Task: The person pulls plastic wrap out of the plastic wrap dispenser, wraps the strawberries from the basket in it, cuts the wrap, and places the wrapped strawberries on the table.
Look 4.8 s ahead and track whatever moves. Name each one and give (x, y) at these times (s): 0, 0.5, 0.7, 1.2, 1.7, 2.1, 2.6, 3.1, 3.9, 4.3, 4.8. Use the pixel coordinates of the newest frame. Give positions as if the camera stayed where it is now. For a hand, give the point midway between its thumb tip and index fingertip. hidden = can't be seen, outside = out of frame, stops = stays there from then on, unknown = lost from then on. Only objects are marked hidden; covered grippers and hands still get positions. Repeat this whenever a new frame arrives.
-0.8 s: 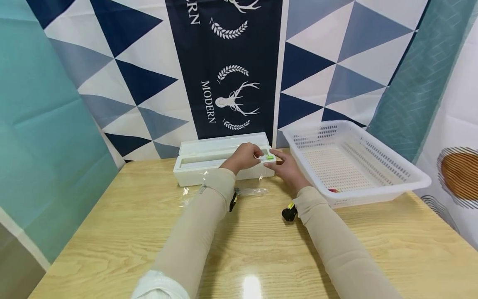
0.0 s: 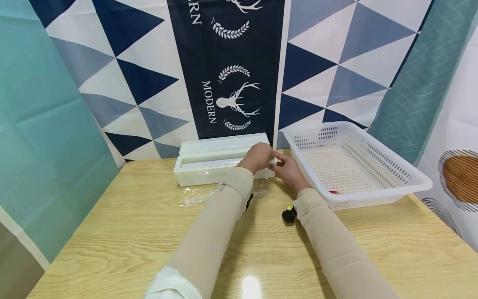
left hand: (280, 162) (278, 163) (278, 162) (273, 161) (266, 162) (263, 162) (260, 162) (256, 161) (243, 162) (238, 161) (234, 162)

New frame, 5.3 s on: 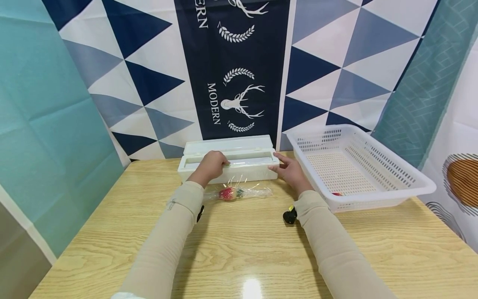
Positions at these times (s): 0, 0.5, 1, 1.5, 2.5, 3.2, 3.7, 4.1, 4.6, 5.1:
left hand: (234, 163) (223, 164) (216, 165) (212, 165) (207, 166) (203, 166) (195, 167) (190, 167) (193, 168) (194, 167)

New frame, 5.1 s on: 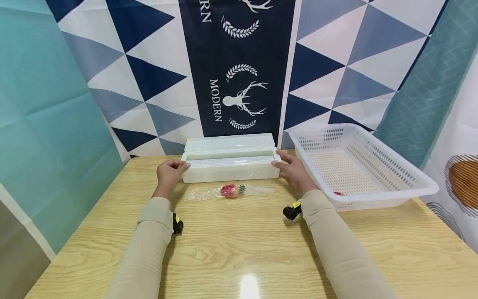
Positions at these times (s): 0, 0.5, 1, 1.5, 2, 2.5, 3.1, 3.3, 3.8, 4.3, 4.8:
red strawberry: (231, 191) (231, 191) (231, 191) (232, 188) (235, 192) (240, 204) (243, 208) (243, 206) (243, 203) (243, 200) (240, 198)
clear plastic wrap sheet: (231, 186) (231, 184) (231, 184) (233, 184) (235, 187) (240, 197) (243, 204) (244, 204) (243, 200) (243, 195) (240, 197)
left hand: (195, 164) (194, 163) (194, 157) (236, 188) (240, 194) (246, 207) (251, 213) (250, 210) (248, 199) (244, 191) (244, 202)
right hand: (282, 156) (284, 155) (285, 149) (249, 187) (248, 192) (255, 205) (257, 210) (257, 208) (256, 200) (260, 193) (256, 196)

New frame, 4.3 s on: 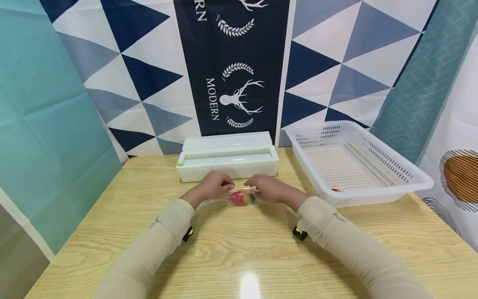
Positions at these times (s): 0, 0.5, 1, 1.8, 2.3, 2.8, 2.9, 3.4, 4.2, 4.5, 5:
red strawberry: (240, 199) (238, 197) (239, 194) (240, 194) (240, 194) (240, 192) (240, 193) (240, 192) (244, 184) (244, 180) (245, 176)
clear plastic wrap sheet: (240, 194) (238, 195) (239, 194) (240, 194) (240, 193) (236, 193) (235, 193) (243, 192) (248, 183) (248, 180) (252, 173)
left hand: (242, 189) (242, 200) (239, 196) (239, 195) (238, 192) (230, 192) (229, 192) (246, 191) (248, 188) (252, 185) (257, 178)
right hand: (258, 191) (254, 194) (253, 198) (254, 192) (255, 189) (259, 188) (260, 186) (265, 186) (268, 183) (267, 177) (269, 167)

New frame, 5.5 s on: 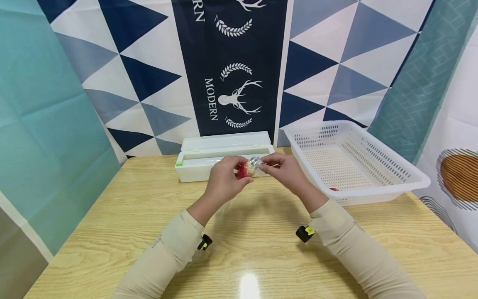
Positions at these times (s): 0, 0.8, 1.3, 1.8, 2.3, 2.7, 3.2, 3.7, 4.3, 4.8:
clear plastic wrap sheet: (252, 165) (254, 162) (252, 167) (249, 174) (251, 177) (253, 172) stops
left hand: (258, 171) (261, 168) (258, 173) (254, 176) (258, 178) (246, 177) (245, 181) (251, 178) (255, 167) (251, 167)
right hand: (267, 164) (263, 171) (260, 175) (260, 174) (260, 179) (264, 174) (268, 173) (268, 170) (268, 172) (265, 176)

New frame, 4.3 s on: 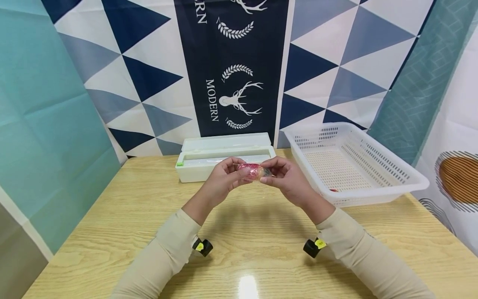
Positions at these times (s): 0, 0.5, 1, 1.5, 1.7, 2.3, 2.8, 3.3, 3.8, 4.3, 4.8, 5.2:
red strawberry: (252, 172) (252, 172) (248, 175) (249, 177) (249, 178) (248, 182) (244, 182) (227, 188) (205, 191) (184, 190) (168, 189) (155, 186)
clear plastic wrap sheet: (253, 172) (254, 172) (251, 175) (251, 177) (251, 178) (252, 182) (249, 181) (232, 187) (209, 190) (189, 189) (172, 188) (158, 185)
left hand: (255, 168) (252, 167) (251, 172) (253, 176) (253, 176) (259, 184) (254, 185) (237, 190) (216, 193) (194, 192) (177, 190) (158, 192)
right hand: (268, 172) (266, 176) (270, 175) (272, 177) (273, 177) (270, 179) (269, 180) (270, 183) (272, 184) stops

